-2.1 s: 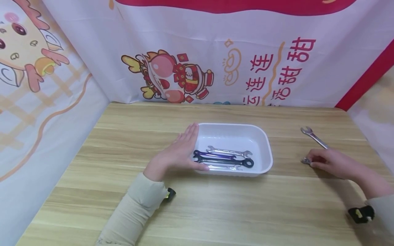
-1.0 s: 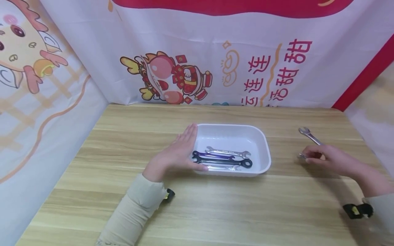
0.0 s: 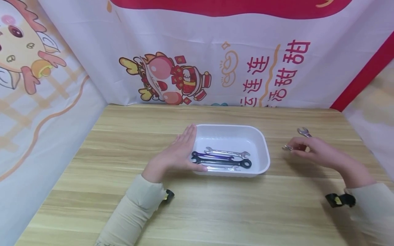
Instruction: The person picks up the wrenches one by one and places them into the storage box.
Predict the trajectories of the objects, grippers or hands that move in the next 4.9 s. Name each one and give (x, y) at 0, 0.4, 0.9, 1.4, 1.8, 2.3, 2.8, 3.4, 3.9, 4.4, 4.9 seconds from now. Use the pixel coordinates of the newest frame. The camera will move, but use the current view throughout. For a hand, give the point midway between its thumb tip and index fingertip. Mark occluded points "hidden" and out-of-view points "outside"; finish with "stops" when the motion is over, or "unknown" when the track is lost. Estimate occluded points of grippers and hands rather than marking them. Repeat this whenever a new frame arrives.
small silver wrench: (297, 150) (291, 145) (281, 141) (270, 138) (257, 137) (244, 135) (238, 141) (237, 144) (236, 146) stops
right hand: (285, 152) (280, 147) (270, 144) (259, 141) (246, 139) (232, 137) (225, 143) (224, 145) (224, 147) stops

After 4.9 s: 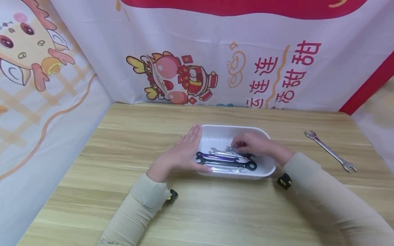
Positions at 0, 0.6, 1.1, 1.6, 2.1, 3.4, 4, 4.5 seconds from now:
right hand: (230, 150) (230, 151) (233, 151) (243, 149) (255, 145) (293, 137) (309, 134) (314, 137)

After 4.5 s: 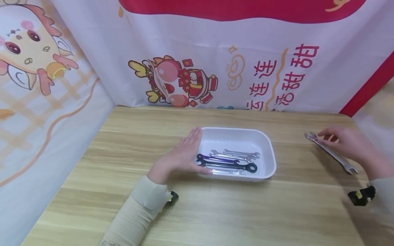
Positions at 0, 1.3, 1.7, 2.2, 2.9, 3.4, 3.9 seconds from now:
right hand: (314, 139) (311, 149) (311, 152) (311, 153) (311, 153) (314, 150) (314, 148)

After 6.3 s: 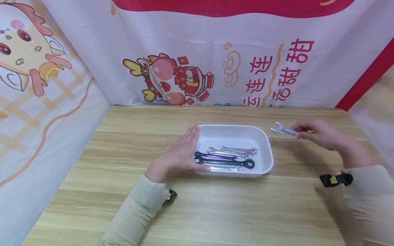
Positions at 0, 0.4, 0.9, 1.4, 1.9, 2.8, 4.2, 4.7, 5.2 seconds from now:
large silver open-end wrench: (301, 135) (292, 134) (278, 134) (262, 134) (250, 133) (238, 139) (238, 145) stops
right hand: (288, 135) (279, 134) (264, 133) (250, 134) (237, 132) (223, 140) (223, 144) stops

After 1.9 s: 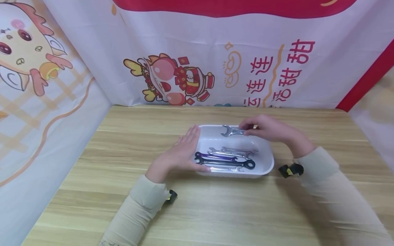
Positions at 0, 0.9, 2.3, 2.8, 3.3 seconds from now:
large silver open-end wrench: (251, 133) (238, 140) (238, 146) stops
right hand: (238, 133) (224, 140) (223, 145) stops

